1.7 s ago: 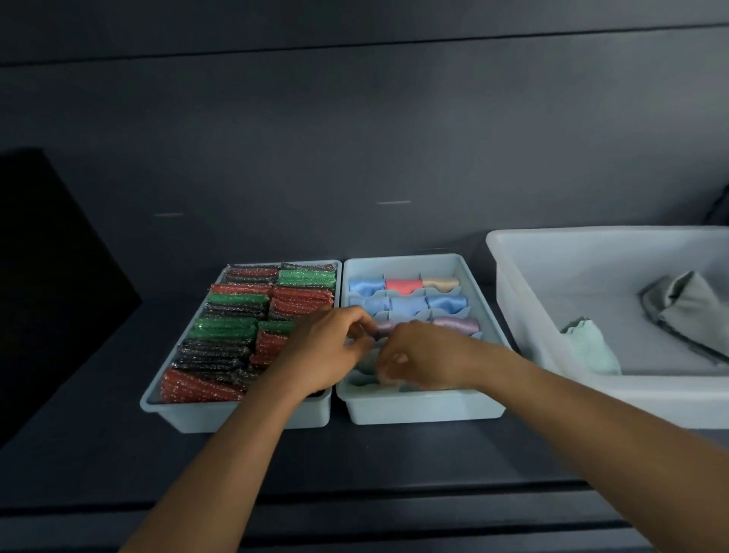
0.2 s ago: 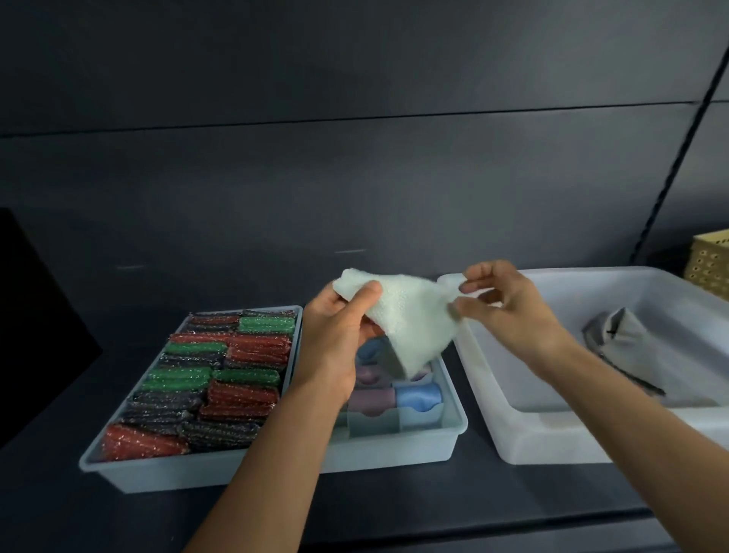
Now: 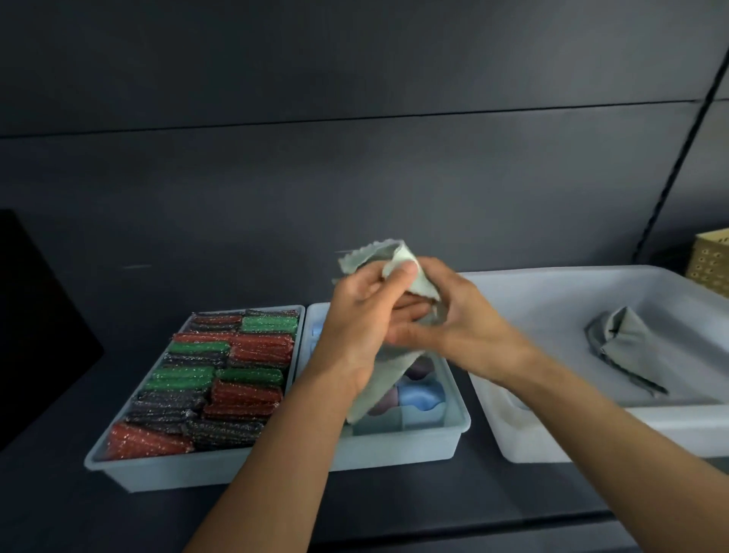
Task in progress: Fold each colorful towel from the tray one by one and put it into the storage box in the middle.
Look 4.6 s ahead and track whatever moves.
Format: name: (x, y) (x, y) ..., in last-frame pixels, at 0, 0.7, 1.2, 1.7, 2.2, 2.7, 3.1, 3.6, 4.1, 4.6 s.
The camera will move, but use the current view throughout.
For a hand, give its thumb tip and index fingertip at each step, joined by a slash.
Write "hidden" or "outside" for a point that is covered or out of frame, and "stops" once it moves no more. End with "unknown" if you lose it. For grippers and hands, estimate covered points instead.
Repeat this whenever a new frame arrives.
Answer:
pale green cloth: (385, 319) (421, 317) (398, 321) (408, 281) (385, 323) (374, 321) (387, 302) (389, 324) (373, 329) (359, 346)
left hand: (412, 266)/(422, 268) (388, 252)/(384, 249) (373, 216)/(396, 235) (406, 281)/(407, 274) (371, 289)/(388, 302) (367, 286)/(379, 299) (352, 273)/(400, 310) (374, 302)/(388, 297) (367, 319)/(373, 332) (353, 355)/(366, 334)
right hand: (388, 332)/(387, 282) (438, 232)/(436, 269) (390, 245)/(400, 281) (410, 200)/(399, 213) (392, 317)/(375, 299) (388, 385)/(370, 314) (395, 296)/(397, 309) (405, 304)/(397, 298) (407, 293)/(386, 286) (385, 353)/(366, 333)

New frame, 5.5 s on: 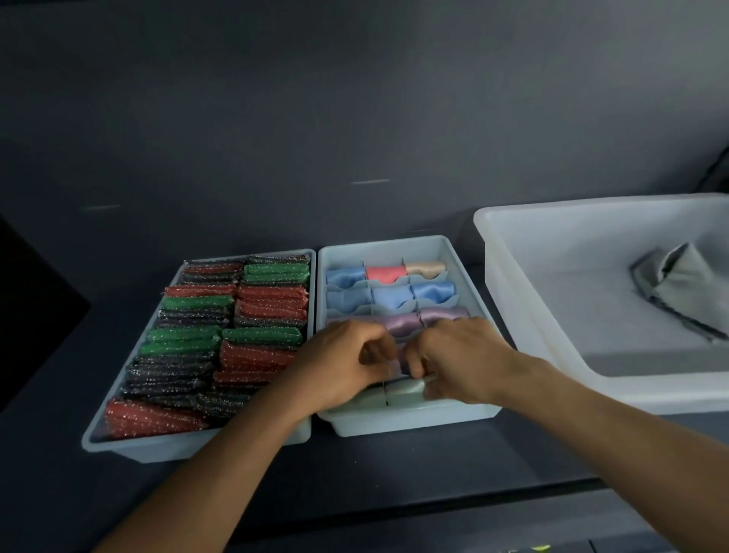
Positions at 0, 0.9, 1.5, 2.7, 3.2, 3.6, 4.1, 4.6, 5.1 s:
gray cloth: (683, 287) (683, 287) (667, 277) (627, 156) (494, 244) (543, 216) (541, 233) (520, 223) (519, 192)
left hand: (399, 377)/(397, 363) (552, 285)/(553, 273) (569, 271)/(568, 261) (654, 33)/outside (537, 29)/(513, 48) (466, 105)/(449, 123) (542, 52)/(521, 64) (491, 74)/(482, 63) (493, 208)/(500, 233)
right hand: (423, 380)/(411, 370) (637, 291)/(649, 257) (667, 281)/(673, 291) (669, 36)/(613, 24) (559, 139)/(562, 143) (569, 91)/(583, 125) outside/(544, 87) (504, 118)/(498, 85) (521, 53)/(526, 40)

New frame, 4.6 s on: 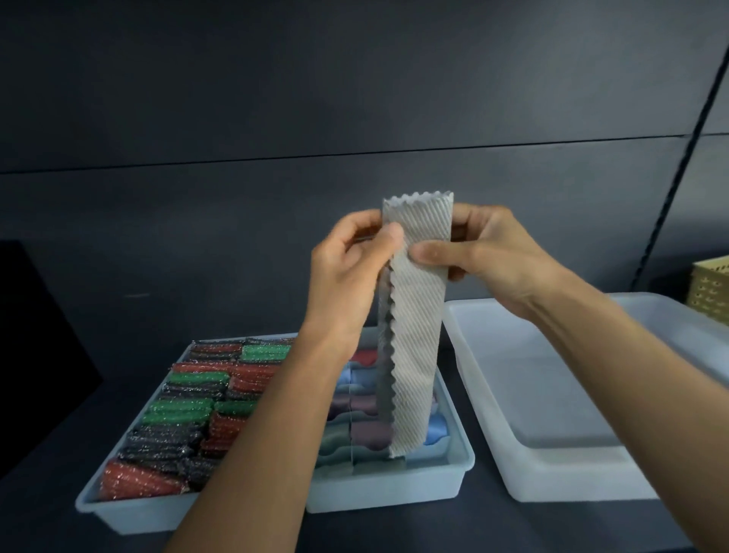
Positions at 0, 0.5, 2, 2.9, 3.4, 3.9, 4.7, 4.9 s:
gray cloth: (412, 323) (423, 301) (413, 354) (398, 368) (399, 413) (417, 456) (429, 474) (440, 483)
left hand: (397, 231)/(396, 222) (420, 309)/(428, 327) (398, 328)/(409, 338) (390, 352)/(395, 346) (375, 393)/(388, 399) (408, 455)/(403, 427) (349, 445)/(357, 435) (338, 396)/(345, 391)
right hand: (409, 255)/(405, 235) (419, 218)/(425, 208) (419, 327)/(412, 335) (400, 358)/(388, 355) (408, 396)/(398, 398) (419, 450)/(417, 438) (412, 457)/(427, 456) (400, 377)/(400, 382)

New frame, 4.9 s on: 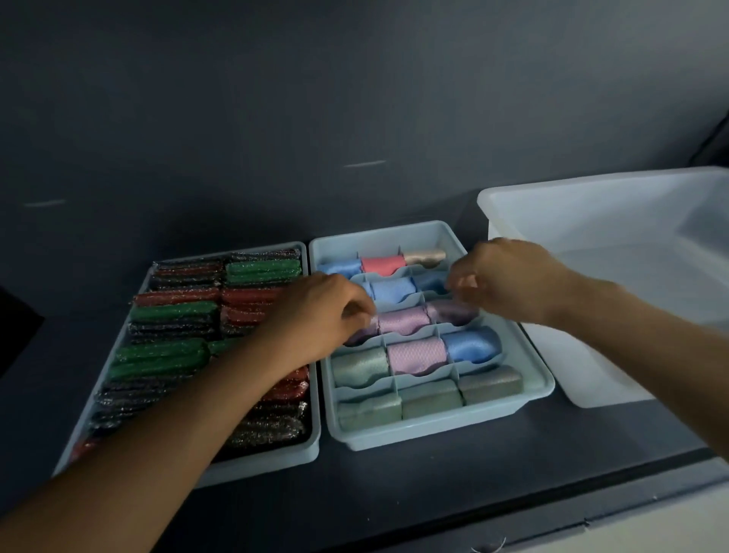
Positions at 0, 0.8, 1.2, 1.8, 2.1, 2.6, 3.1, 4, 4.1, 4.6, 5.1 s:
left hand: (374, 317)/(380, 309) (352, 326)/(356, 329) (352, 294)/(344, 288) (342, 262)/(351, 266) (337, 268)/(346, 258) (211, 289)/(204, 255) (187, 269)/(199, 262) (210, 314)/(214, 271) (213, 309)/(212, 264) (187, 350)/(198, 295) (145, 458)/(136, 454)
right hand: (452, 288)/(450, 293) (448, 313)/(453, 323) (433, 281)/(427, 276) (425, 257)/(425, 263) (412, 258)/(409, 262) (259, 278)/(250, 252) (237, 275)/(238, 262) (230, 302)/(223, 268) (230, 297)/(224, 263) (215, 324)/(209, 295) (229, 391)/(221, 389)

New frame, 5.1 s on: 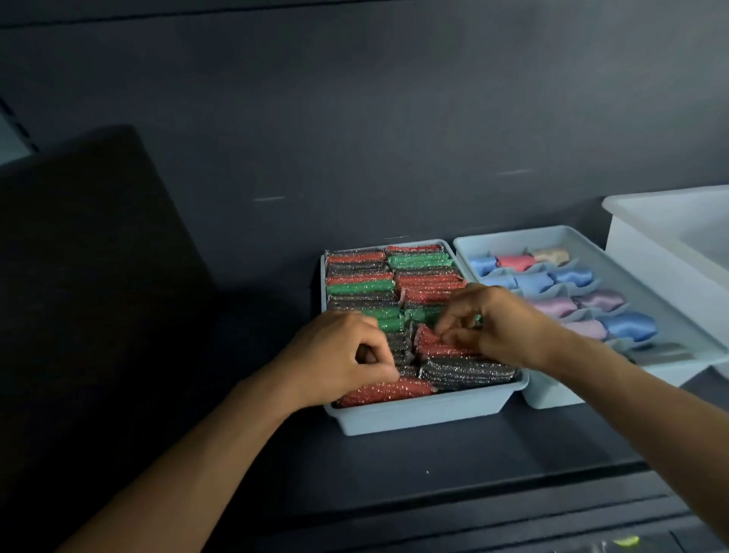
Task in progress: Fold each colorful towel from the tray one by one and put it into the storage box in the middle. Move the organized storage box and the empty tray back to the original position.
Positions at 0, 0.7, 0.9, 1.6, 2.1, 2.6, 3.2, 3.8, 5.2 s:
large white plastic tray: (681, 257) (681, 257) (681, 257) (681, 257) (681, 257) (681, 257) (681, 257) (681, 257) outside
blue box of glittery scouring pads: (408, 331) (408, 331) (408, 331) (408, 331) (408, 331) (408, 331) (398, 331) (409, 304) (409, 304)
left hand: (405, 378)/(394, 376) (367, 376)/(366, 392) (366, 378)/(365, 391) (373, 396)/(374, 387) (403, 371)/(383, 312) (400, 334)/(377, 305) (372, 319)/(320, 295) (561, 345)/(519, 284) outside
right hand: (440, 341)/(435, 338) (459, 375)/(461, 375) (463, 366)/(459, 378) (458, 371)/(447, 367) (427, 351)/(419, 299) (412, 319)/(404, 298) (482, 315)/(504, 282) (544, 290)/(536, 272) outside

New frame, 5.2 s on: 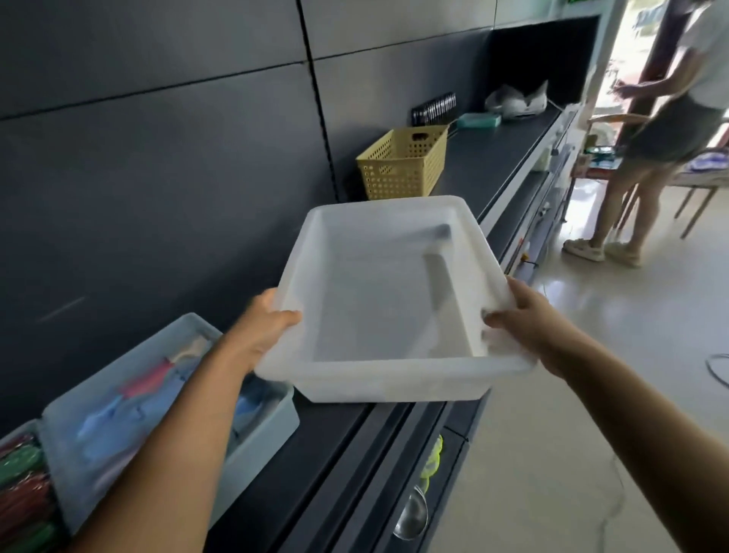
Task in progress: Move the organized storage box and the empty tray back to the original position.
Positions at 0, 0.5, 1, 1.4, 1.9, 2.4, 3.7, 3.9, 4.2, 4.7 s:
large white plastic tray: (393, 299) (456, 288) (624, 372) outside outside outside outside outside outside outside
left hand: (300, 315)/(295, 294) (354, 314)/(359, 275) (544, 362)/(558, 329) outside outside outside outside outside outside outside
right hand: (482, 323)/(485, 286) (570, 370)/(602, 316) outside outside outside outside outside outside outside outside

